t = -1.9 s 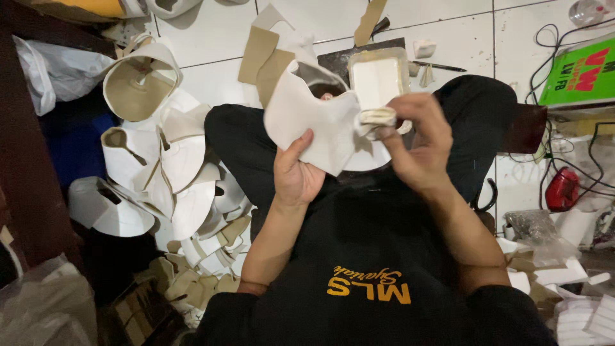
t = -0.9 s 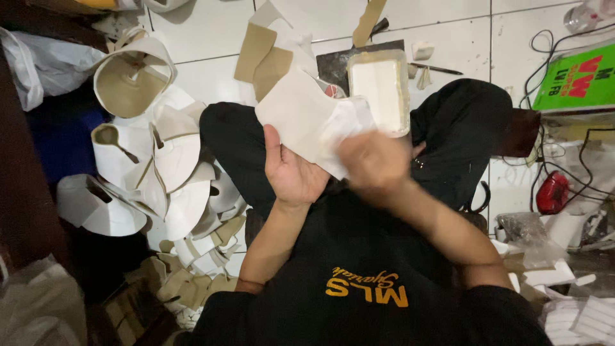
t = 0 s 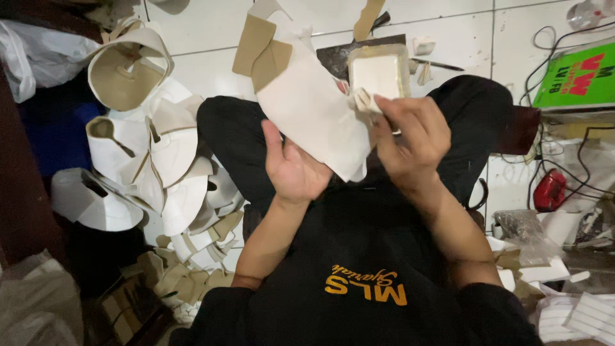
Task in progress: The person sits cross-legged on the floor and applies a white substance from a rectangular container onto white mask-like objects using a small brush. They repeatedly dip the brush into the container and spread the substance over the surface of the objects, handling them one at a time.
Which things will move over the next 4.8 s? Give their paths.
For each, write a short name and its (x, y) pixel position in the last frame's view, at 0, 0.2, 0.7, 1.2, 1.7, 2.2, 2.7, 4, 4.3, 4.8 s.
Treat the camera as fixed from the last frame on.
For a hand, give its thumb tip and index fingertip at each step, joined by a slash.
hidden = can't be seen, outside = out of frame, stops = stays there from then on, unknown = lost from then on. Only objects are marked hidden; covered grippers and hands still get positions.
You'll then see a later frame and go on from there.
white shoe upper: (312, 117) (315, 113) (319, 109) (325, 123) (328, 124) (322, 114) (316, 141) (303, 129) (309, 129) (315, 135)
rolled white foam strip applicator: (366, 103) (332, 133) (325, 151) (369, 104) (366, 105) (370, 137) (358, 179) (337, 138) (327, 165) (353, 142)
left hand: (269, 131)/(307, 95) (278, 136)/(315, 102) (281, 149)/(329, 118) (290, 144)/(322, 111) (291, 149)/(331, 117) (272, 148)/(322, 106) (291, 186)/(307, 146) (306, 158)/(313, 123) (282, 148)/(305, 119) (291, 149)/(315, 119)
right hand: (373, 118)/(376, 101) (342, 142)/(346, 140) (339, 145)/(334, 146) (374, 119)/(377, 108) (383, 115)/(380, 113) (380, 151)/(383, 137) (366, 177)/(362, 172) (340, 148)/(344, 146) (338, 175)/(333, 165) (357, 157)/(355, 151)

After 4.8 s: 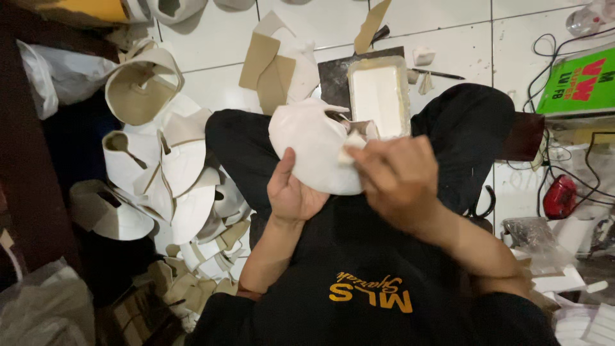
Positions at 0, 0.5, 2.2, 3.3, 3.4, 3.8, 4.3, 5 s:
white shoe upper: (315, 144) (314, 137) outside hidden hidden hidden hidden hidden
rolled white foam strip applicator: (350, 150) (342, 146) hidden (371, 113) (360, 123) (364, 137) (369, 139) (350, 142)
left hand: (292, 158)/(315, 129) (262, 160)/(324, 120) (251, 125)/(261, 131) (300, 150)/(295, 134) (334, 158)/(315, 134) (364, 173)/(354, 153) (342, 146)/(347, 143) (354, 149)/(344, 135)
right hand: (354, 164)/(351, 159) (344, 147)/(344, 150) outside (375, 122)/(383, 113) (369, 128)/(379, 122) (370, 152)/(378, 144) (395, 142)/(396, 138) (360, 160)/(376, 137)

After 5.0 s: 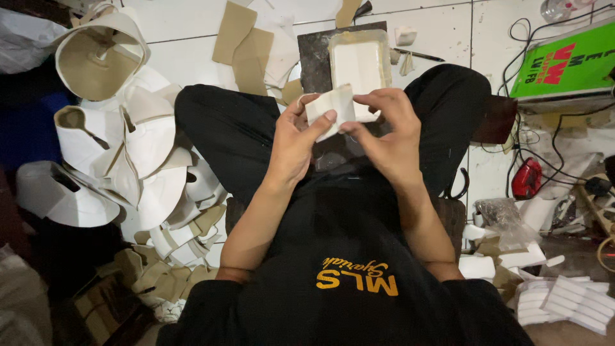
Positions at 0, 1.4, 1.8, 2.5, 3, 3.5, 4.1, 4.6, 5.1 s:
rolled white foam strip applicator: (331, 110) (344, 105) (344, 111) (349, 105) (366, 99) (362, 95) (334, 110) (346, 130) (348, 115)
left hand: (334, 118)/(324, 104) (316, 113)/(318, 108) (320, 115)/(324, 114) (335, 127)/(337, 114) (298, 101)/(296, 103) (323, 109)/(313, 108) (322, 112)/(317, 107) (328, 132)/(320, 123) (329, 118)/(325, 120)
right hand: (341, 128)/(358, 103) (383, 112)/(381, 113) (384, 105)/(383, 105) (356, 125)/(359, 126) (432, 85)/(432, 94) (409, 90)/(414, 90) (371, 136)/(363, 124) (358, 127)/(361, 121) (371, 109)/(388, 101)

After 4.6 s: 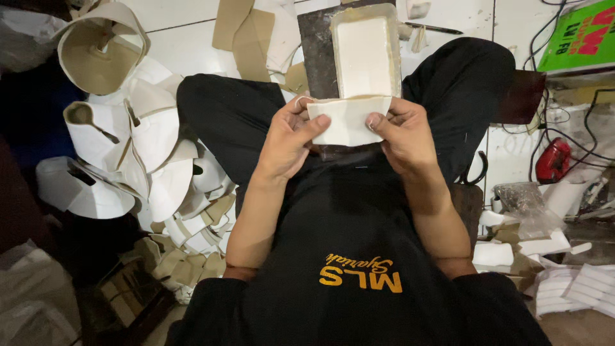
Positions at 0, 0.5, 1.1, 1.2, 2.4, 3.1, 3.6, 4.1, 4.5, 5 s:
white shoe upper: (103, 50) (103, 50) (103, 50) (103, 50) (103, 50) (103, 50) (82, 49) (97, 12) (277, 74) (274, 98)
rolled white foam strip applicator: (349, 120) (350, 104) (345, 107) (345, 110) (355, 104) (336, 111) (405, 111) (379, 102) (326, 144) (335, 141)
left hand: (329, 124)/(320, 114) (329, 109)/(325, 111) (339, 107)/(335, 108) (337, 108)/(334, 106) (348, 130)/(336, 99) (322, 114)/(314, 96) outside (91, 49)/(77, 54) (314, 146)/(295, 110) (273, 129)/(273, 98)
right hand: (361, 117)/(365, 110) (375, 97)/(394, 87) (354, 112)/(357, 100) (354, 113)/(355, 107) (356, 113)/(365, 102) (338, 119)/(340, 121) (413, 116)/(418, 116) (384, 101)/(387, 93) (333, 155)/(334, 136) (338, 150)/(341, 137)

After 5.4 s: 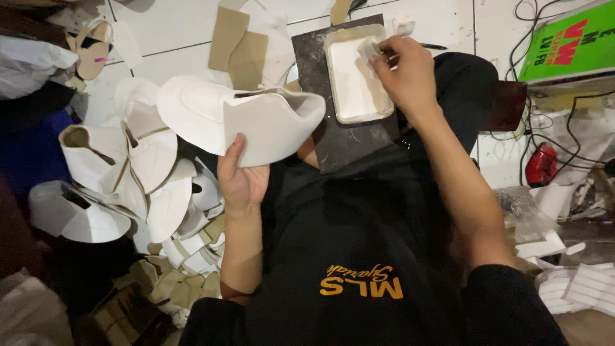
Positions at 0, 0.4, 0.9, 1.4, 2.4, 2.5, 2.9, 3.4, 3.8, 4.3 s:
white shoe upper: (245, 119) (242, 124) (241, 121) (266, 111) (299, 115) (293, 109) (299, 117) (291, 109) (294, 111) (298, 114)
rolled white foam strip applicator: (370, 53) (358, 55) (372, 94) (378, 96) (350, 74) (337, 110) (342, 99) (336, 96) (313, 137) (356, 103)
left hand: (242, 142)/(237, 115) (236, 146)/(242, 119) (223, 138)/(235, 112) (252, 134)/(267, 105) (276, 133)/(313, 109) (271, 128)/(312, 102) (271, 127)/(318, 101) (275, 124)/(322, 98) (274, 130)/(320, 106) (254, 124)/(293, 91)
right hand: (373, 63)/(380, 57) (363, 64)/(372, 69) (376, 105)/(379, 98) (382, 106)/(387, 102) (359, 86)/(362, 78) (345, 123)/(350, 122) (349, 116)/(350, 110) (345, 111)/(340, 101) (321, 150)/(318, 145) (361, 115)/(362, 107)

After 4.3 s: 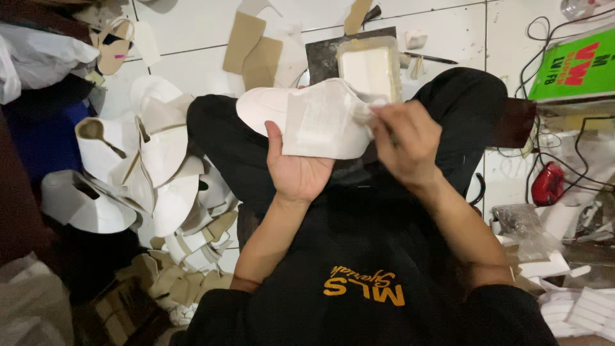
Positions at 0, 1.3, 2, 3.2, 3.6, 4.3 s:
white shoe upper: (307, 119) (308, 96) (317, 107) (317, 122) (314, 121) (307, 122)
rolled white foam strip applicator: (365, 111) (336, 131) (361, 86) (387, 107) (351, 145) (340, 134)
left hand: (265, 126)/(305, 97) (293, 119)/(332, 88) (301, 132)/(342, 109) (276, 116)/(311, 90) (276, 134)/(313, 108) (285, 138)/(319, 102)
right hand: (369, 123)/(371, 115) (342, 143)/(338, 137) (368, 95)/(371, 90) (392, 114)/(399, 107) (361, 146)/(360, 136) (356, 151)/(349, 138)

